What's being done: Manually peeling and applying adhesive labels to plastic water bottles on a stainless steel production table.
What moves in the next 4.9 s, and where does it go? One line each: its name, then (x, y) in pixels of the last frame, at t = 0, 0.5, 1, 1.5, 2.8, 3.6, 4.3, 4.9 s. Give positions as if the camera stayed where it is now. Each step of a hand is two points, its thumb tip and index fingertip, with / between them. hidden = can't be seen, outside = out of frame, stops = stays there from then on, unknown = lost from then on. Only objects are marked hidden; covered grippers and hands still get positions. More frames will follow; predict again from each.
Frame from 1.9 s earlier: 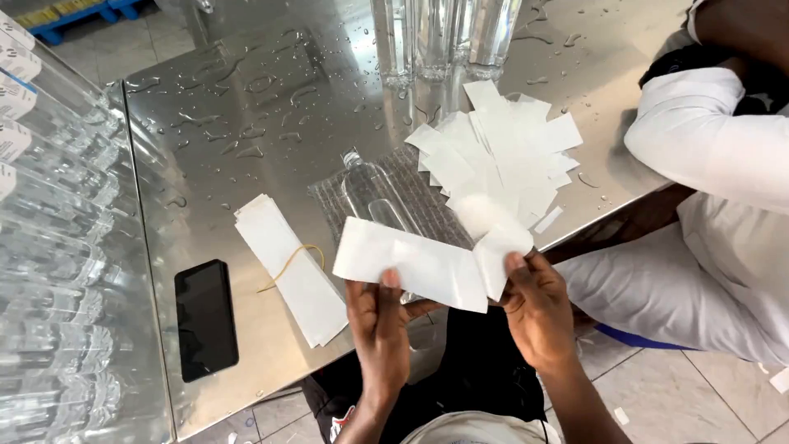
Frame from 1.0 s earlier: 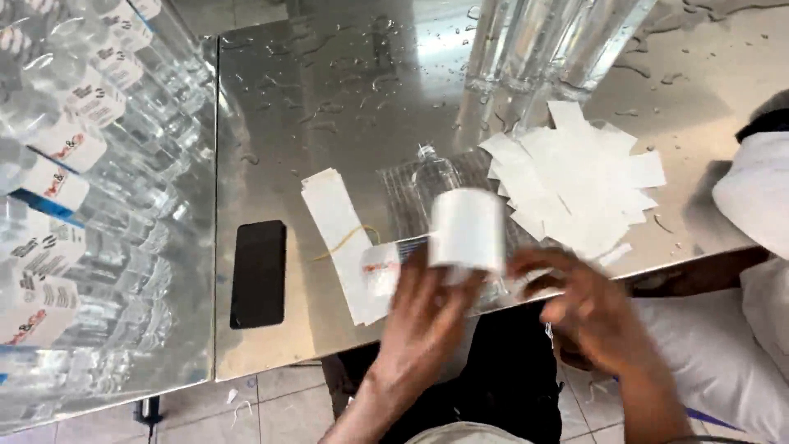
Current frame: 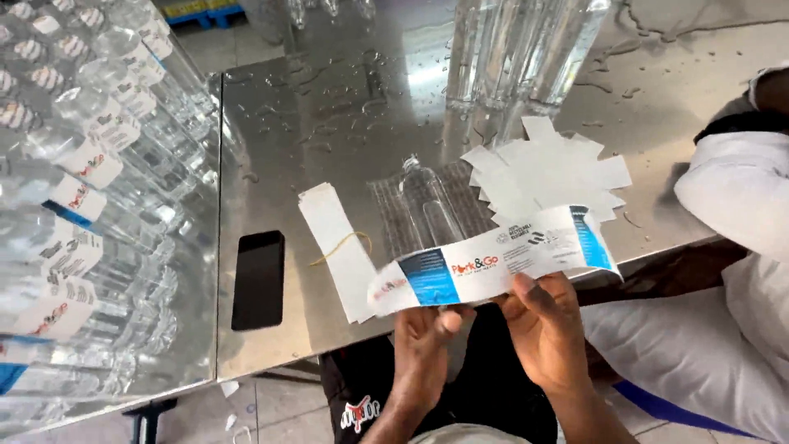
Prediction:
clear plastic water bottle: (432, 220) (432, 220) (432, 220) (432, 220) (467, 211) (466, 204) (465, 206) (470, 235)
white and blue printed label: (491, 261) (448, 193) (430, 153) (431, 158) (481, 207) (474, 210) (479, 211) (457, 252)
left hand: (457, 316)/(457, 297) (415, 208)/(399, 208) (406, 184)/(382, 186) (410, 191)/(394, 192) (441, 224)/(429, 219) (477, 252)/(441, 216) (470, 261)/(439, 229) (480, 285)/(427, 238)
right hand: (522, 277)/(505, 242) (470, 194)/(477, 183) (453, 173)/(460, 166) (452, 181)/(460, 175) (496, 211)/(503, 202) (452, 241)/(499, 182) (463, 240)/(458, 171) (443, 275)/(450, 239)

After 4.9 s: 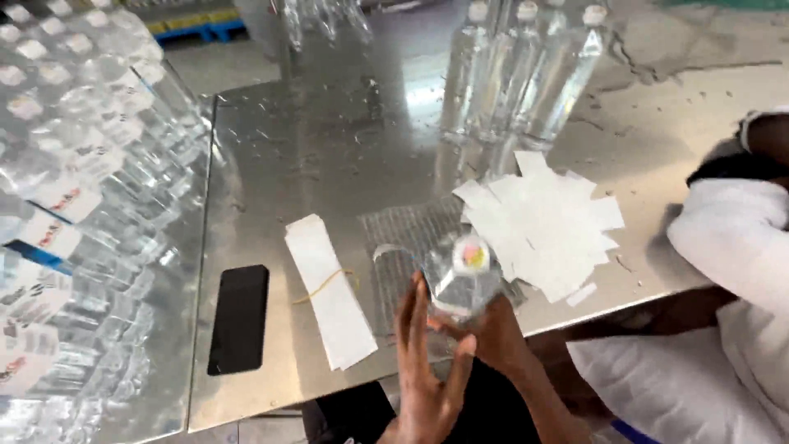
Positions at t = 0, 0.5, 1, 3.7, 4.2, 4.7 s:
clear plastic water bottle: (461, 281) (444, 379) (454, 376) (198, 63) stops
white and blue printed label: (446, 308) (455, 360) (456, 369) (191, 44) stops
left hand: (470, 341)/(416, 288) (426, 437)/(440, 365) outside/(472, 374) unknown
right hand: (432, 318)/(441, 279) (439, 360)/(450, 315) (443, 372)/(453, 316) (315, 132)/(292, 91) (483, 75)/(531, 35) (449, 87)/(493, 47)

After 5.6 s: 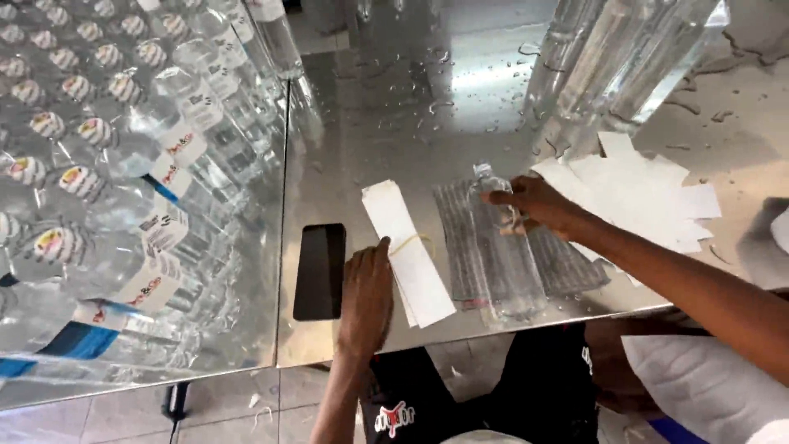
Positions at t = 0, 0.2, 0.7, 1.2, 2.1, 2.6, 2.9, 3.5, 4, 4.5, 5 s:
white and blue printed label: hidden hidden hidden hidden (418, 254) (435, 310) (436, 307) (466, 315) (458, 312) (454, 309) (462, 360)
yellow rubber band: (411, 241) (411, 241) (454, 255) stops
left hand: (384, 264)/(387, 240) (380, 258)/(390, 235) (445, 260)/(450, 246) (434, 313)/(424, 288) (426, 332)/(432, 321) (448, 384)/(445, 366) (466, 362)/(468, 331) (474, 365)/(471, 342) (456, 349)/(458, 342) (460, 351)/(457, 343) (356, 322)/(362, 322)
right hand: (488, 190)/(507, 193) (491, 194)/(513, 201) (535, 215)/(540, 183) (590, 276)/(584, 249) (471, 357)/(456, 341) (455, 345)/(441, 322) (470, 365)/(457, 352) (483, 367)/(470, 355) (480, 365)/(471, 354) (474, 363)/(469, 352) (501, 367)/(478, 348)

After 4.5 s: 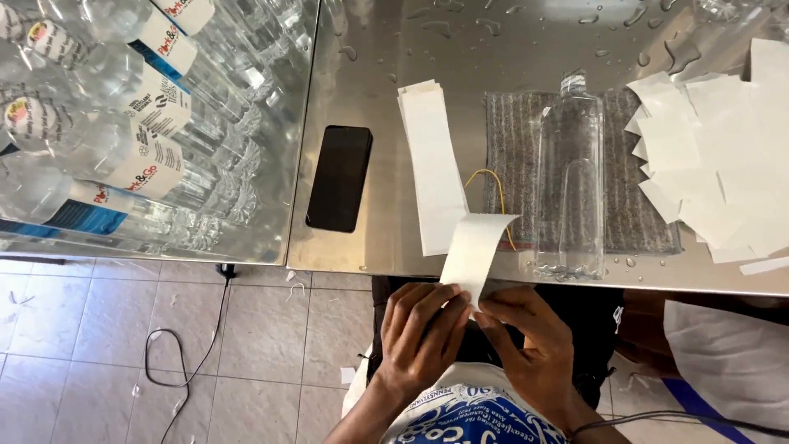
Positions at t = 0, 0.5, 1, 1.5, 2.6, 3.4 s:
white and blue printed label: (472, 257) (470, 307) (567, 333) outside (675, 315) (670, 332)
white backing paper piece: hidden (401, 263) (419, 175) (787, 138) outside outside
left hand: (465, 306)/(464, 297) (361, 249)/(370, 249) (390, 158)/(399, 160) outside (614, 315)/(672, 325) (636, 333)/(644, 327)
right hand: (481, 317)/(479, 305) (511, 325)/(492, 299) (644, 377)/(624, 349) outside (689, 347)/(672, 344) (644, 350)/(637, 347)

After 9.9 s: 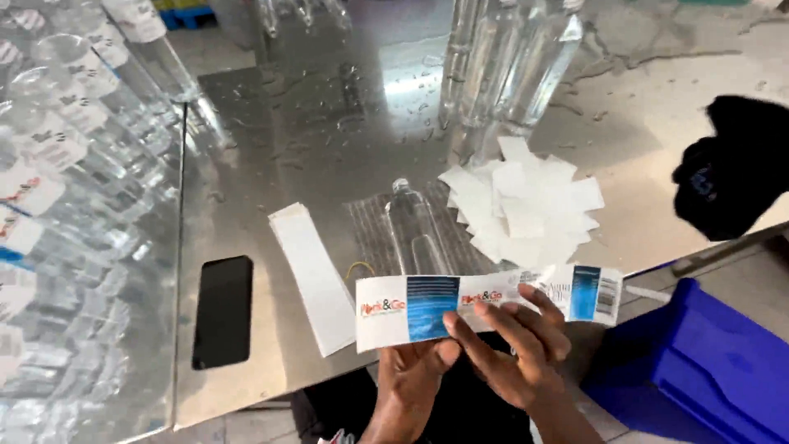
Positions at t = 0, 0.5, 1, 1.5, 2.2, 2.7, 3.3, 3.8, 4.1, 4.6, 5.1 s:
clear plastic water bottle: (415, 237) (415, 237) (415, 237) (415, 237) (415, 237) (415, 237) (437, 252) (440, 232) (434, 262) (426, 259) (439, 259)
white and blue printed label: (487, 303) (437, 304) (434, 233) (427, 209) (426, 211) (425, 213) (431, 211) (446, 238) (437, 289) (431, 284) (421, 283)
left hand: (457, 340)/(450, 296) (394, 325)/(389, 331) (389, 237)/(378, 230) (389, 208)/(376, 211) (389, 210)/(372, 210) (393, 211)/(380, 213) (408, 210)/(395, 201) (427, 229)/(415, 234) (411, 278)/(397, 274) (447, 300)/(402, 253) (445, 302)/(414, 264)
right hand: (448, 317)/(453, 318) (489, 348)/(465, 335) (476, 235)/(474, 242) (460, 205)/(460, 196) (461, 203)/(458, 202) (453, 206)/(454, 206) (451, 207)/(466, 201) (473, 218)/(474, 206) (473, 247)/(471, 239) (450, 301)/(475, 257) (435, 292)/(445, 200)

